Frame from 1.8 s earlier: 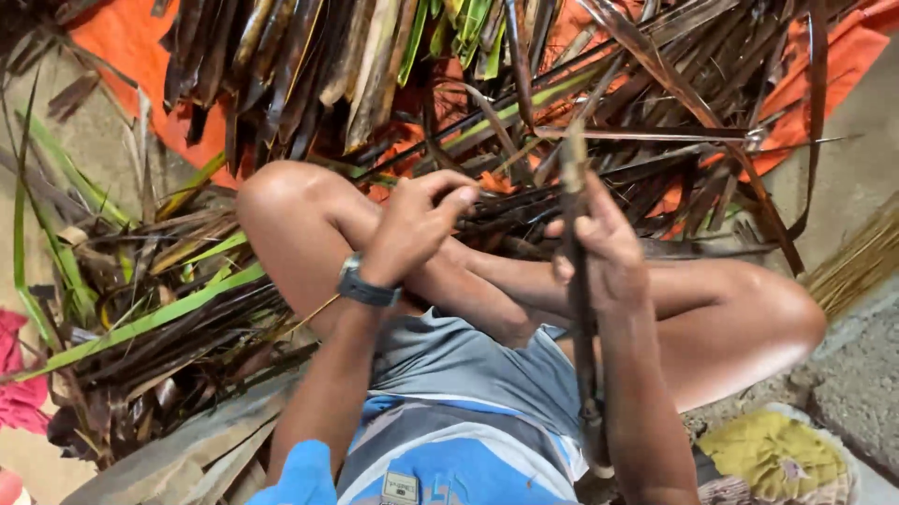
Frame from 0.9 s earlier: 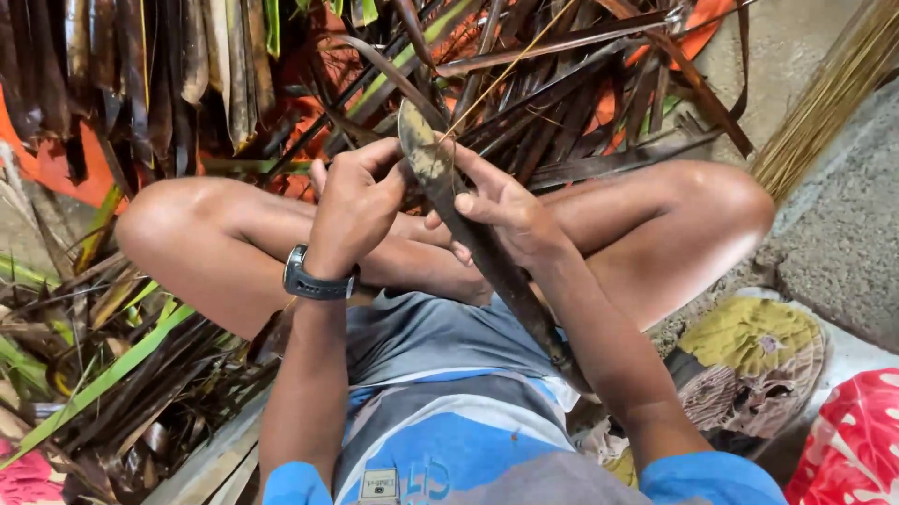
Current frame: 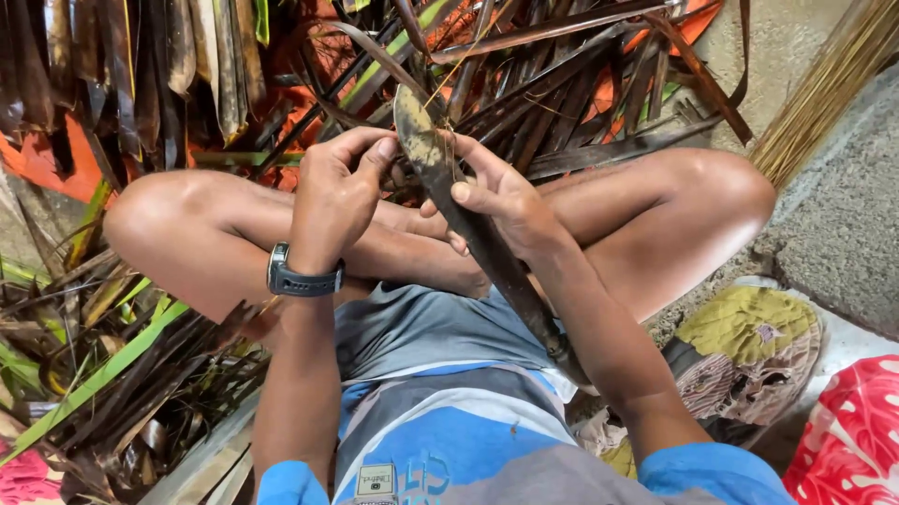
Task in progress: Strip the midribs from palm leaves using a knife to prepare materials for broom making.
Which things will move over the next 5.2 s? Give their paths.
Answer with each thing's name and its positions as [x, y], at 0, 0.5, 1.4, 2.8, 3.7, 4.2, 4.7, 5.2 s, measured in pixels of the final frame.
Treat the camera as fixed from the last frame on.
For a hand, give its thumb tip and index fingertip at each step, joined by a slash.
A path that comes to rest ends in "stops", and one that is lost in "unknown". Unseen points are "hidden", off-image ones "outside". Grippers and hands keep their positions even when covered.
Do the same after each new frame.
long dark knife: [485, 245] [520, 230] [574, 210] [518, 225] [536, 217] [542, 208] [521, 221] [490, 243]
thin yellow palm midrib: [438, 129] [436, 135] hidden [357, 197] [443, 141] [438, 163] [419, 141] [381, 184]
left hand: [392, 143]/[409, 138] [399, 160]/[419, 158] [358, 171]/[372, 169] [440, 132]/[441, 122] [434, 150]/[448, 159] [423, 174]/[427, 173] [405, 147]/[421, 165] [408, 147]/[426, 165]
right hand: [452, 192]/[436, 127] [491, 160]/[485, 86] [574, 117]/[585, 44] [489, 148]/[481, 93] [509, 135]/[503, 89] [534, 127]/[532, 53] [496, 136]/[504, 78] [446, 186]/[437, 117]

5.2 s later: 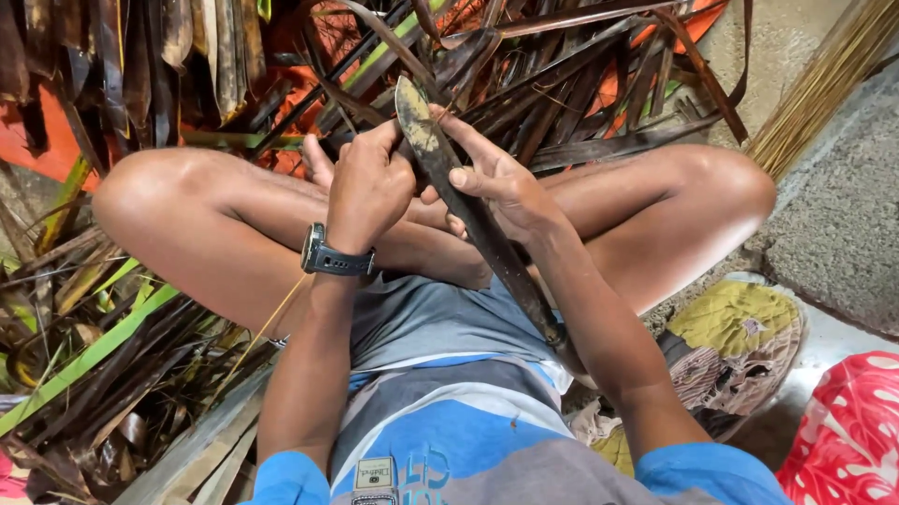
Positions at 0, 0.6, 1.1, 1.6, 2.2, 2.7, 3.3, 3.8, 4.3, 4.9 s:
long dark knife: [487, 238] [516, 222] [507, 220] [508, 221] [504, 226] [502, 225] [508, 212] [543, 205] [503, 214] [517, 206]
thin yellow palm midrib: [379, 175] [380, 179] [376, 189] [384, 186] [380, 191] [368, 198] [405, 138] [414, 132] [405, 155] [419, 136]
left hand: [408, 138]/[426, 156] [412, 141]/[426, 160] [421, 131]/[435, 142] [424, 133]/[441, 151] [413, 136]/[429, 149] [425, 132]/[421, 159] [418, 130]/[421, 128] [412, 134]/[426, 155] stops
right hand: [446, 179]/[436, 108] [486, 152]/[473, 81] [478, 154]/[460, 89] [483, 159]/[469, 93] [476, 163]/[457, 95] [477, 157]/[469, 84] [490, 148]/[477, 75] [531, 111]/[529, 45] [480, 153]/[461, 86] [495, 139]/[484, 74]

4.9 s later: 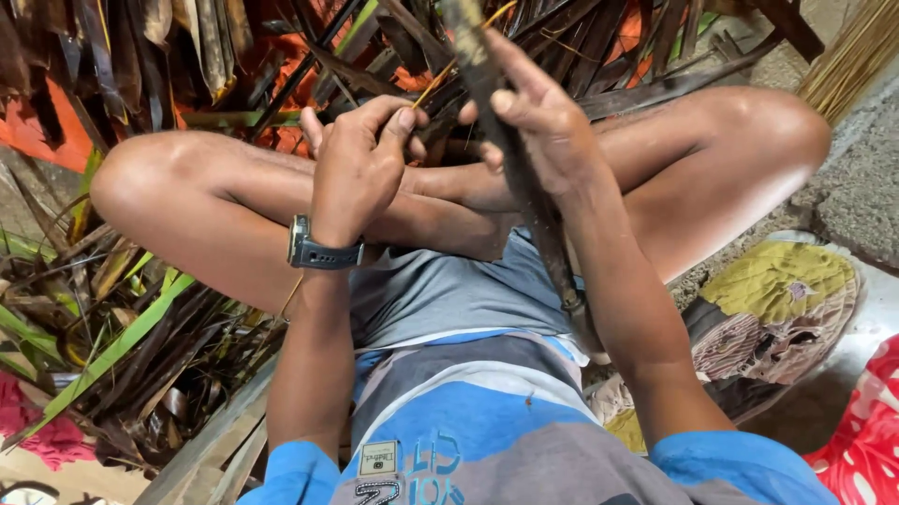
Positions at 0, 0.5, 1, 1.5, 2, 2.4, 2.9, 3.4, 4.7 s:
long dark knife: [524, 180] [511, 187] [562, 168] [560, 180] [565, 198] [534, 214] [521, 223] [510, 234] [513, 251]
thin yellow palm midrib: [413, 109] [398, 133] [370, 112] outside outside outside hidden hidden hidden
left hand: [411, 109]/[428, 128] [402, 114]/[423, 144] [347, 131]/[363, 134] outside outside [879, 7]/outside [814, 6]/outside [199, 24]/[152, 12] [393, 124]/[372, 87]
right hand: [493, 107]/[482, 32] [479, 120]/[460, 41] [552, 60]/outside [551, 88]/[545, 29] [566, 102]/[546, 50] [507, 118]/[498, 70] [485, 121]/[479, 74] [475, 122]/[471, 76] [461, 131]/[443, 70]

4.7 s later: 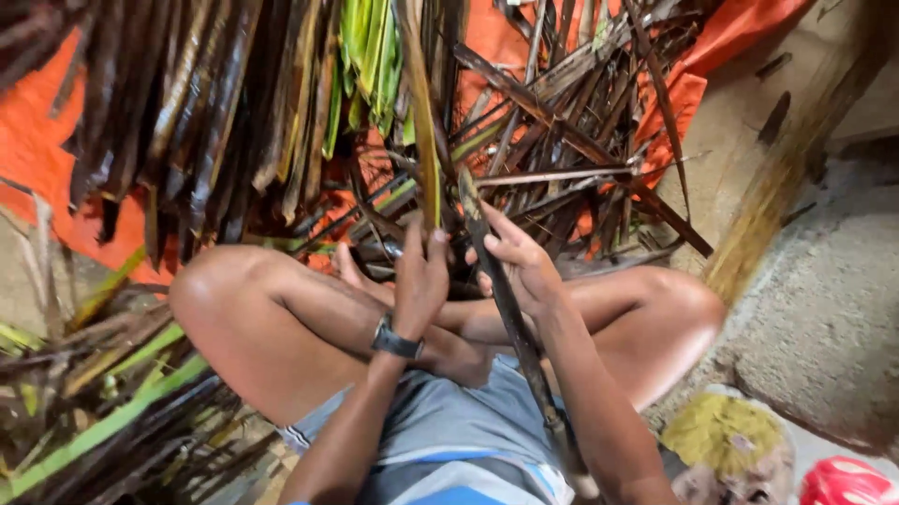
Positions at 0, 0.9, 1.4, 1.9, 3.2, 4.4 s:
long dark knife: [520, 337] [504, 324] [502, 325] [505, 330] [523, 327] [511, 316]
brown and yellow palm leaf: [420, 105] [455, 61] [449, 53] [444, 106] [540, 131] [636, 159]
left hand: [441, 230]/[426, 207] [431, 240]/[442, 251] [425, 240]/[430, 253] [419, 247]/[419, 248] [433, 228]/[445, 230] [458, 240]/[456, 217]
right hand: [488, 241]/[476, 203] [463, 251]/[452, 216] [452, 259]/[441, 221] [442, 252]/[434, 217] [487, 243]/[471, 210] [476, 235]/[464, 220]

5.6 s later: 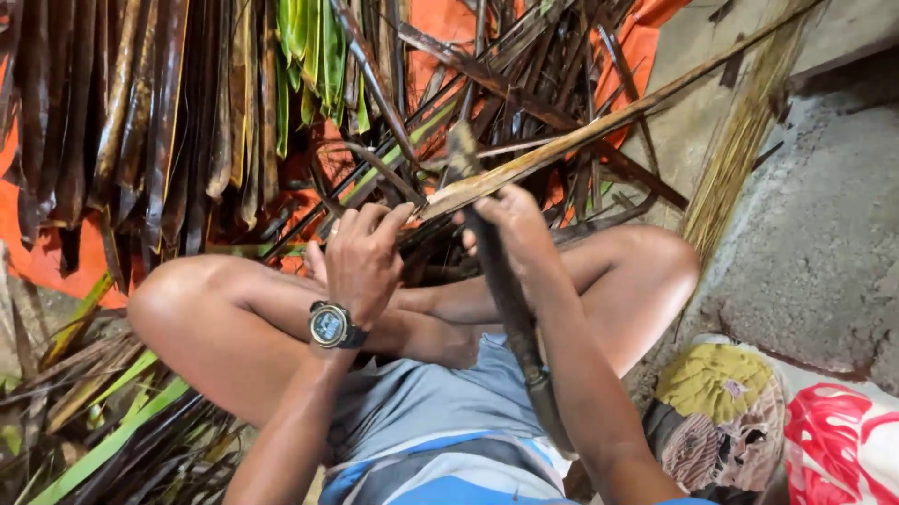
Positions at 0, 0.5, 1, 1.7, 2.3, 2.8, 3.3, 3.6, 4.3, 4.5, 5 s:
long dark knife: [508, 295] [524, 260] [528, 276] [515, 279] [532, 284] [535, 283] [564, 265] [496, 310] [470, 292] [475, 289] [559, 252]
brown and yellow palm leaf: [590, 133] [557, 143] [568, 143] [580, 121] [585, 131] [594, 136] [545, 154] [497, 137] [483, 125] [490, 126] [511, 127]
left hand: [390, 239]/[409, 210] [451, 283]/[469, 239] unknown
right hand: [474, 201]/[469, 189] [513, 174]/[520, 175] [516, 189]/[517, 174] [501, 176]/[501, 173] [523, 178]/[524, 170] [532, 178]/[532, 168] [576, 161]/[573, 149] [454, 218]/[448, 194] [428, 220]/[421, 171] [438, 205]/[433, 160] [566, 149]/[567, 118]

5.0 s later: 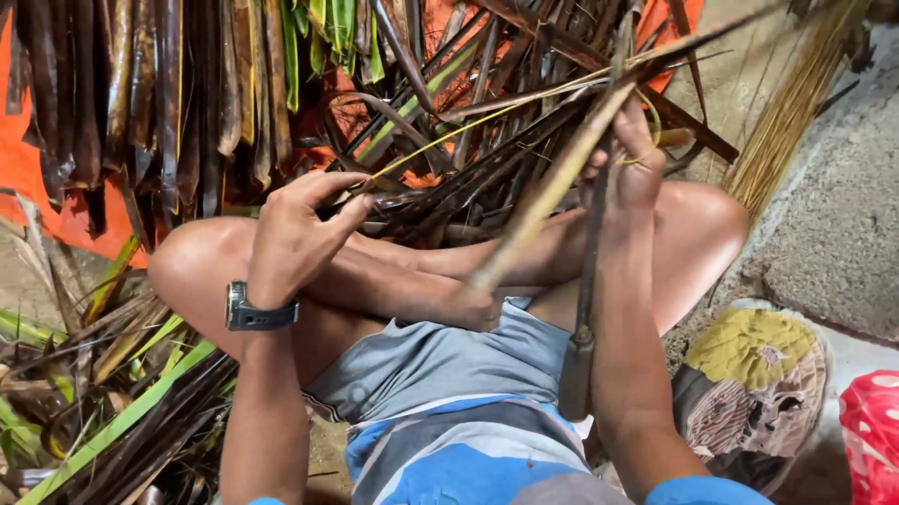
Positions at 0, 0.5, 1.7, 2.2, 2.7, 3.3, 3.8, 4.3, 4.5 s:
long dark knife: [596, 231] [493, 287] [522, 269] [562, 243] [508, 274] [567, 247] [549, 253] [576, 237] [537, 258]
brown and yellow palm leaf: [548, 95] [532, 94] [503, 97] [498, 108] [515, 105] [510, 99] [505, 110] [489, 124] [476, 118]
left hand: [371, 199]/[373, 178] [397, 191]/[404, 164] [379, 194]/[387, 184] [360, 205]/[362, 184] [364, 201]/[377, 177] [363, 187]/[356, 167] [424, 148]/[437, 144] [383, 177]/[396, 173] [395, 165]/[406, 159]
right hand: [608, 118]/[611, 80] [446, 208]/[434, 150] [487, 179]/[479, 124] [547, 150]/[551, 86] [466, 193]/[455, 138] [564, 132]/[570, 82] [527, 155]/[526, 100] [579, 150]/[565, 90] [504, 156]/[496, 103]

